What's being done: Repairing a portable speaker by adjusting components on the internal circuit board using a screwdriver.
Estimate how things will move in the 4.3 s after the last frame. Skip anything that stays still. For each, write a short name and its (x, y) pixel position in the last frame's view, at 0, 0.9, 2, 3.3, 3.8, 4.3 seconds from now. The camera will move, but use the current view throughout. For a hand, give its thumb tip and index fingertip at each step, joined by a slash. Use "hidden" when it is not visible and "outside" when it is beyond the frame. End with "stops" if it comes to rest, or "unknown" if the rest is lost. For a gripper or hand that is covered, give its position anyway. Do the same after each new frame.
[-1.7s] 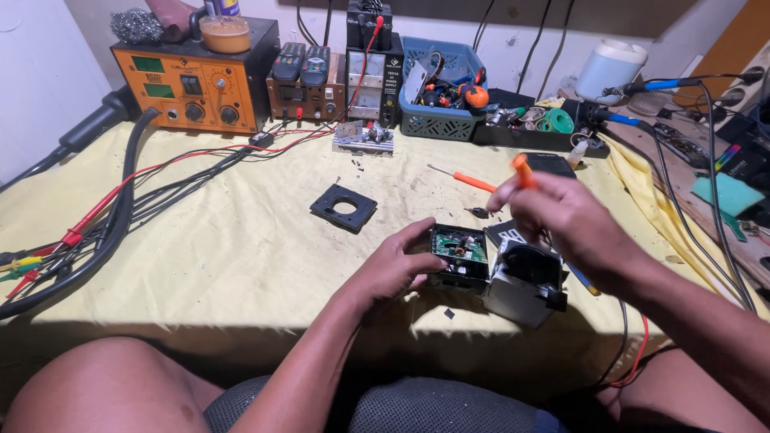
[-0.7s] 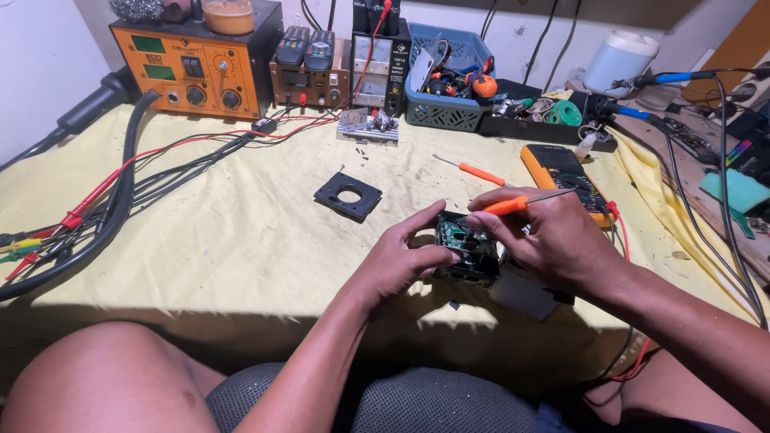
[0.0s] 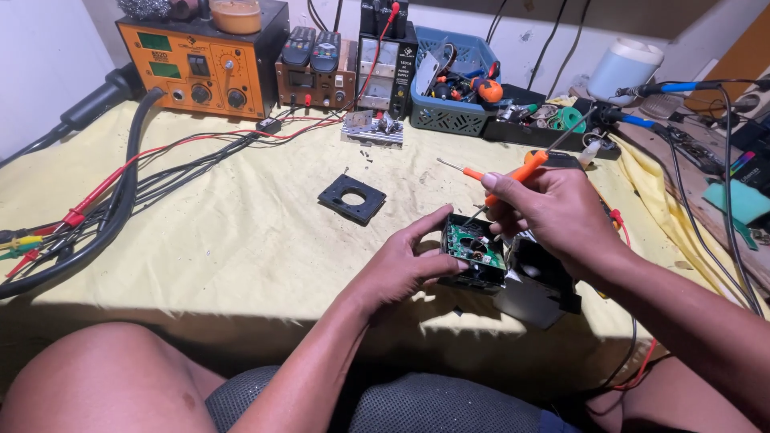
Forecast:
orange-handled double-ended screwdriver: (519, 176) (538, 197) (538, 209) (557, 228) (565, 208) (583, 203)
left hand: (461, 276)/(447, 214) (458, 270)/(452, 224) (457, 267)/(451, 225) (453, 264)/(457, 231) (449, 270)/(455, 226) (453, 266)/(454, 224)
right hand: (483, 180)/(487, 204) (506, 185)/(496, 208) (520, 192)/(507, 209) (517, 236)/(498, 235) (522, 220)/(501, 224) (536, 209)/(531, 238)

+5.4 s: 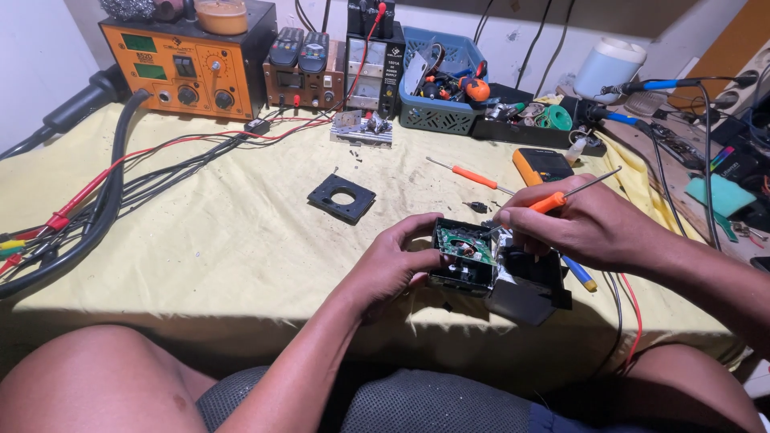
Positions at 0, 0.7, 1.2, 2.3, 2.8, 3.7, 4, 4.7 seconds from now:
orange-handled double-ended screwdriver: (545, 204) (549, 192) (548, 196) (519, 219) (522, 222) (549, 258) (547, 279) (523, 293)
green circuit board: (464, 247) (467, 248) (467, 241) (472, 230) (466, 232) (503, 253) (505, 264) (486, 268)
opened black JBL speaker housing: (487, 273) (487, 274) (489, 268) (488, 268) (488, 272) (479, 269) (475, 267) (457, 268)
left hand: (447, 259)/(447, 217) (446, 261)/(448, 217) (447, 259)/(448, 217) (463, 283)/(442, 223) (467, 298)/(442, 226) (467, 277)/(440, 212) (466, 284)/(442, 215) (443, 251)/(453, 253)
right hand: (500, 216)/(501, 241) (521, 192)/(510, 216) (526, 191)/(511, 214) (485, 242)/(477, 250) (485, 251)/(474, 255) (530, 290)/(518, 275) (529, 303)/(518, 276) (524, 310)/(501, 290)

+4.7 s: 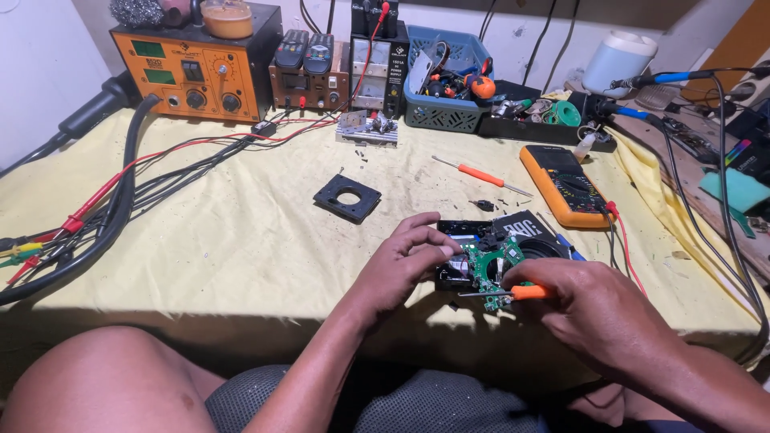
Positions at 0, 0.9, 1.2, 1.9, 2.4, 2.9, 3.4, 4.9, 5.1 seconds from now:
orange-handled double-ended screwdriver: (531, 292) (547, 249) (520, 223) (559, 167) (513, 202) (539, 212) (538, 206) (635, 222) (605, 246)
opened black JBL speaker housing: (463, 267) (459, 271) (454, 273) (454, 273) (534, 270) stops
left hand: (448, 250)/(459, 252) (463, 255)/(454, 260) (460, 255)/(457, 251) (459, 253)/(454, 249) (474, 292)/(452, 253) (470, 280)/(460, 247) (470, 276)/(461, 241) (471, 250)/(461, 247) (470, 251)/(461, 245)
right hand: (531, 309)/(508, 289) (513, 261)/(509, 250) (495, 248)/(485, 238) (538, 185)/(523, 190) (500, 222)/(492, 234) (511, 239)/(513, 249) (505, 226)/(499, 237) (586, 183)/(558, 193) (536, 234)/(536, 235)

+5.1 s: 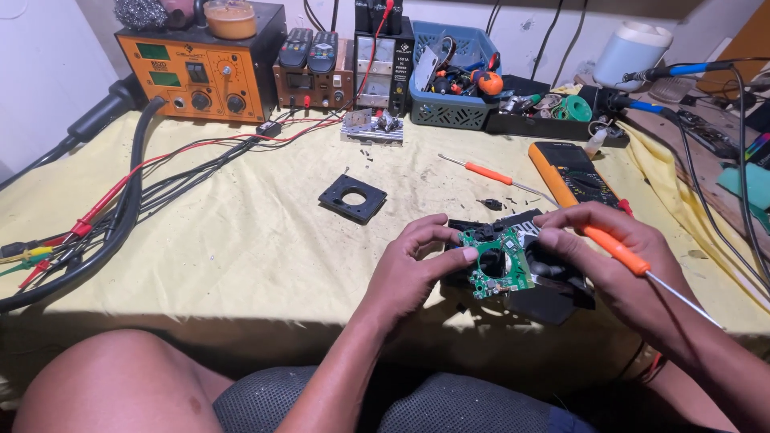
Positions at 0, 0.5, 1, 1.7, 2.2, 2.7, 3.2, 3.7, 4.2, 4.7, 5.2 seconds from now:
orange-handled double-ended screwdriver: (614, 248) (603, 305) (641, 268) (617, 265) (619, 260) (644, 237) (710, 205) (691, 226) (628, 228) stops
green circuit board: (496, 262) (493, 262) (482, 263) (485, 265) (487, 265) (486, 264) (486, 267) (487, 265) (483, 262) (481, 245) (488, 218)
opened black JBL speaker housing: (540, 274) (538, 272) (526, 272) stops
left hand: (473, 254)/(464, 247) (472, 254)/(462, 254) (466, 239)/(467, 248) (468, 235)/(472, 247) (467, 236)/(473, 243) (469, 236)/(473, 244) (474, 244)/(472, 246) (466, 269)/(471, 242) (460, 261)/(468, 239) (461, 240)/(463, 230) (470, 223)/(463, 225)
right hand: (541, 235)/(541, 236) (544, 297)/(550, 285) (586, 249)/(555, 221) (556, 252)/(527, 258) (556, 246)/(527, 251) (583, 217)/(552, 232) (724, 165)/(667, 216) (674, 203)/(652, 248) (613, 228)/(595, 258) (608, 230)/(592, 261) (607, 232)/(590, 262)

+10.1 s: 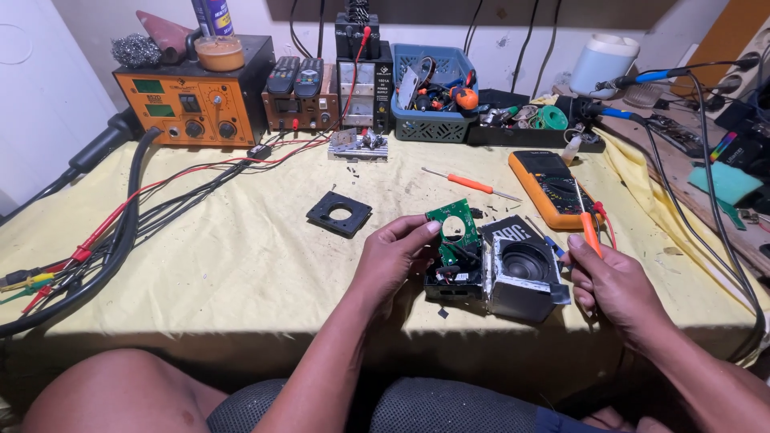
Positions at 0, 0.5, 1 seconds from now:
green circuit board: (454, 230) (470, 246) (461, 256)
left hand: (441, 227)/(438, 224) (453, 248)/(463, 240) (450, 270)/(447, 264)

